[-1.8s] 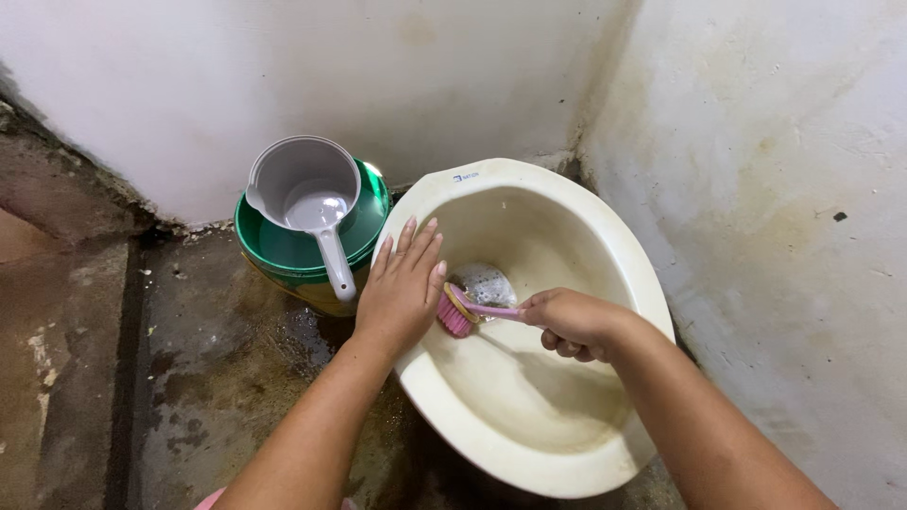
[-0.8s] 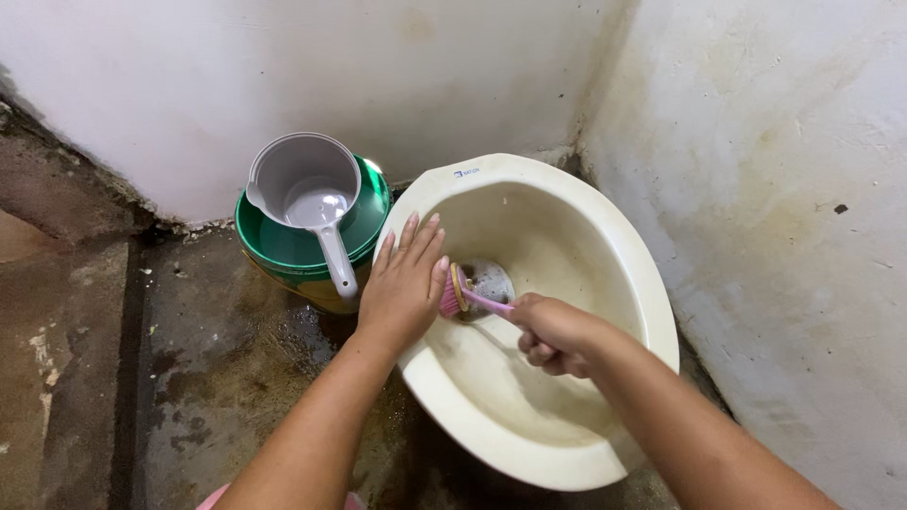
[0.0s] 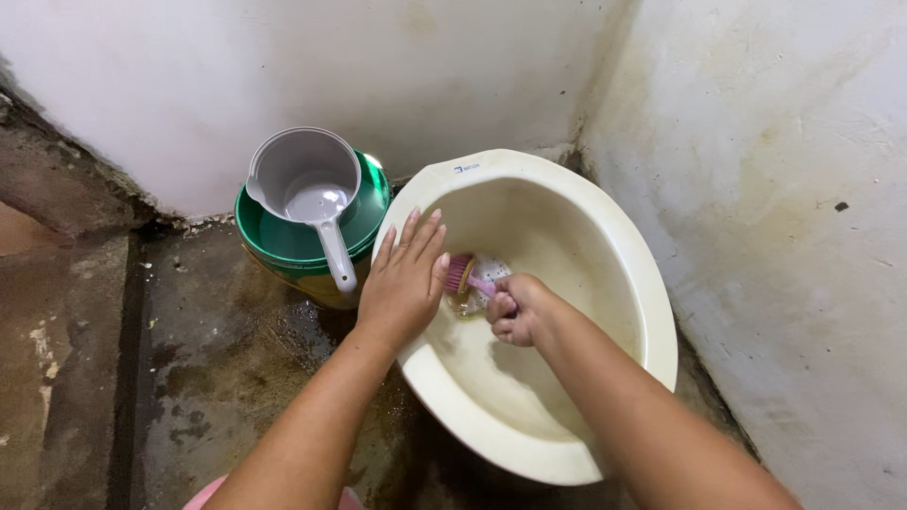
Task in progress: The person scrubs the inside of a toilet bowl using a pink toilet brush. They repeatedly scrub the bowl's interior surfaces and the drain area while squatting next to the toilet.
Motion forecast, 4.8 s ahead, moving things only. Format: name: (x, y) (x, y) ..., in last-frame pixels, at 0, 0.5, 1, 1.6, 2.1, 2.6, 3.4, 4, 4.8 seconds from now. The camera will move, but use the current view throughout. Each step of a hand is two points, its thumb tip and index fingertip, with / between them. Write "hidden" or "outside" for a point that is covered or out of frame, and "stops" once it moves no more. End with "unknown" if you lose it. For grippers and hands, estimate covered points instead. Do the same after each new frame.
pink toilet brush: (476, 282) (484, 264) (485, 274) (483, 284) (490, 301) (499, 303) (502, 298) (518, 295) (528, 293)
right hand: (493, 287)/(503, 292) (524, 261)/(544, 264) (503, 268)/(522, 270) (537, 302)/(534, 302) (523, 314)/(516, 309) (536, 319)/(529, 313) (551, 314)/(531, 309) (568, 311)/(547, 307) (585, 310)/(566, 304)

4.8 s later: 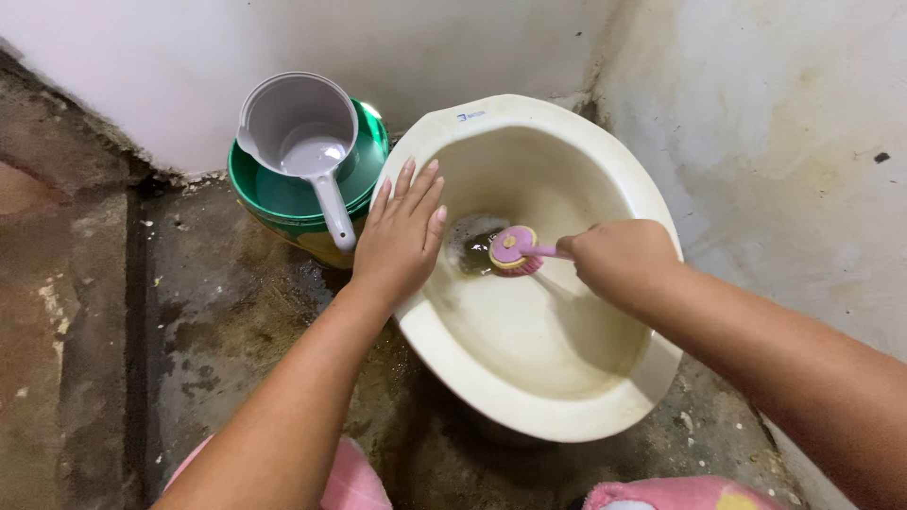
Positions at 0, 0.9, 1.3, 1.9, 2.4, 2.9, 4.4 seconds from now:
pink toilet brush: (530, 251) (520, 244) (525, 245) (506, 252) (507, 256) (497, 259) (476, 252)
right hand: (590, 268)/(570, 261) (581, 260)/(561, 250) (580, 252)/(559, 246) (558, 269)/(541, 261) (560, 266)/(536, 257) (544, 274)/(522, 267) (509, 275)/(506, 265)

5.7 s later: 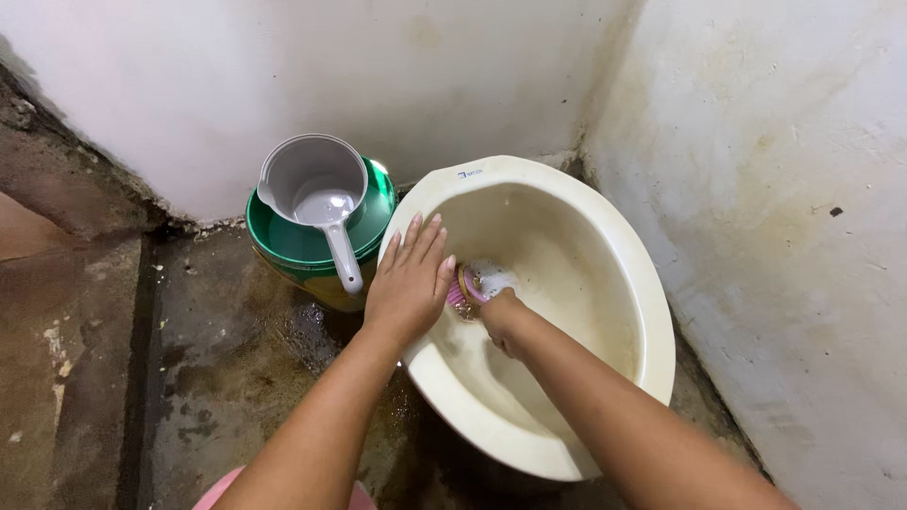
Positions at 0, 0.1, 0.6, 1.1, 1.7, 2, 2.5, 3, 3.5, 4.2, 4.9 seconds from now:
pink toilet brush: (472, 290) (473, 290) (477, 309) (472, 290) (477, 304) (476, 296) (489, 314) (486, 304) (495, 300) (467, 285) (489, 299)
left hand: (448, 262)/(440, 230) (448, 262)/(439, 229) (449, 263)/(442, 230) (448, 263)/(441, 230) (450, 265)/(442, 232) (448, 264)/(441, 232) (449, 266)/(443, 233) (447, 265)/(441, 233) (455, 277)/(452, 262) (505, 296)/(492, 312) (464, 299)/(463, 295)
right hand: (472, 298)/(481, 294) (476, 301)/(483, 296) (505, 340)/(510, 324) (471, 284)/(471, 299) (509, 331)/(512, 325) (499, 317)/(502, 301) (547, 345)/(518, 319) (527, 337)/(504, 305) (535, 309)/(525, 316) (495, 319)/(485, 323) (612, 308)/(602, 301)

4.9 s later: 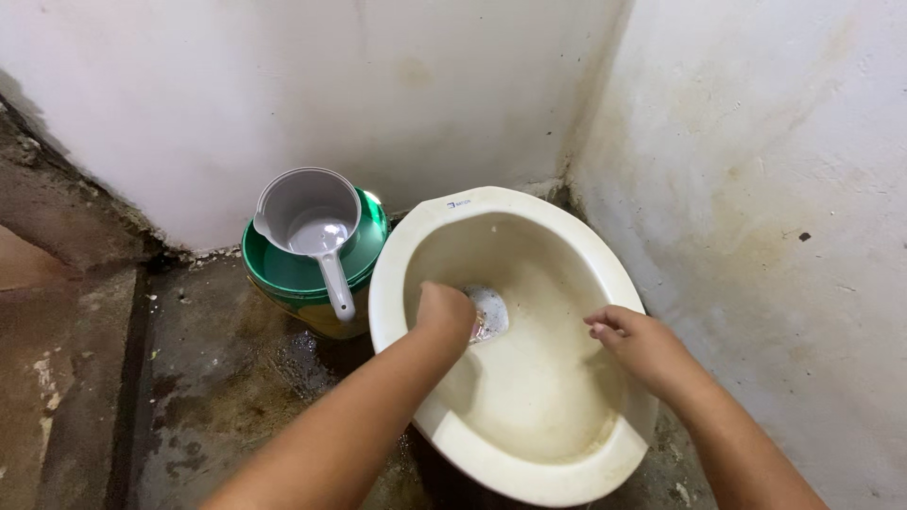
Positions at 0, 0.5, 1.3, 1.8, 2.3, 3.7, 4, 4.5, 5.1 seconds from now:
left hand: (453, 324)/(452, 319) (432, 352)/(437, 339) (440, 346)/(439, 341) (461, 372)/(463, 355) (473, 330)/(467, 319) (386, 251)/(431, 248) (374, 256)/(423, 244) (382, 262)/(420, 249) (457, 303)/(453, 259)
right hand: (595, 330)/(586, 323) (544, 326)/(534, 317) (527, 318)/(517, 300) (539, 325)/(530, 312) (521, 331)/(510, 315) (529, 353)/(524, 337) (530, 351)/(530, 343) (528, 359)/(522, 351) (518, 352)/(514, 341)

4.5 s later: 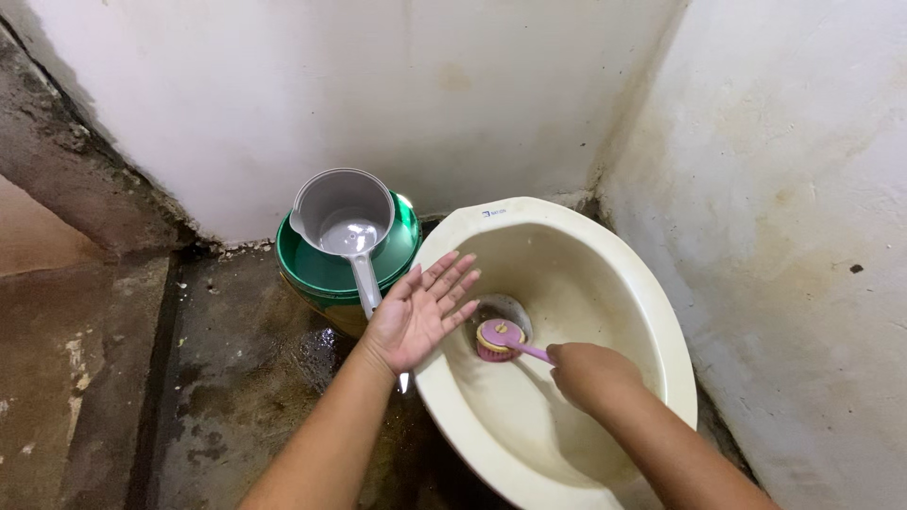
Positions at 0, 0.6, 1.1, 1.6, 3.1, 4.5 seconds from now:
left hand: (417, 264)/(455, 253) (489, 310)/(488, 266) (491, 322)/(490, 281) (491, 323)/(487, 287) (486, 319)/(483, 284) (483, 325)/(484, 293)
right hand: (557, 373)/(550, 364) (546, 365)/(542, 353) (580, 396)/(582, 383) (529, 363)/(543, 376) (560, 374)/(557, 364) (525, 373)/(526, 365)

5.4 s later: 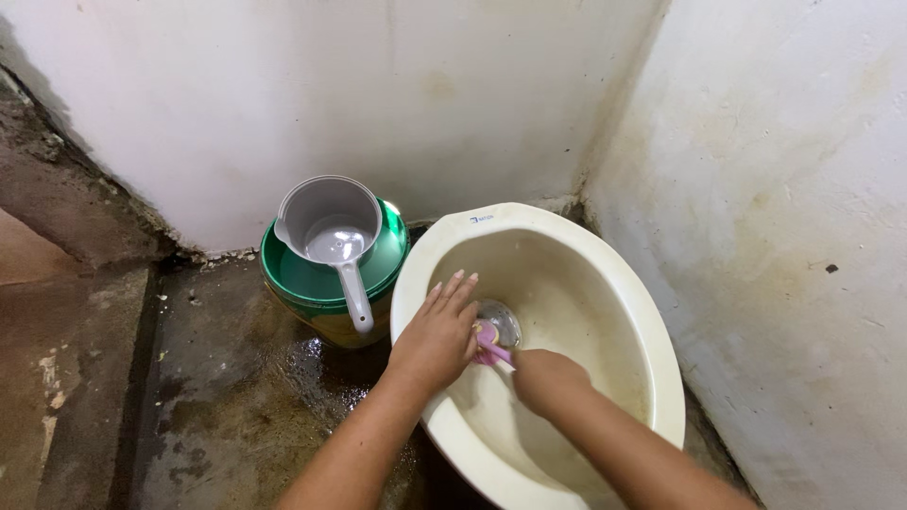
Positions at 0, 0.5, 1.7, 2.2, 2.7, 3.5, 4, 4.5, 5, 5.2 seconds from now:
pink toilet brush: (493, 348) (540, 349) (543, 331) (511, 318) (529, 304) (504, 314) (521, 307) (503, 322) (539, 311) (540, 313)
left hand: (474, 331)/(473, 303) (458, 307)/(443, 264) (453, 299)/(435, 265) (453, 298)/(437, 267) stops
right hand: (522, 378)/(516, 368) (619, 401)/(585, 363) (594, 346)/(580, 337) (558, 332)/(532, 320) (599, 322)/(570, 308) (550, 317)/(530, 316) (580, 319)/(556, 313) (541, 325)/(524, 324) (598, 323)/(579, 311) (598, 326)/(580, 313)

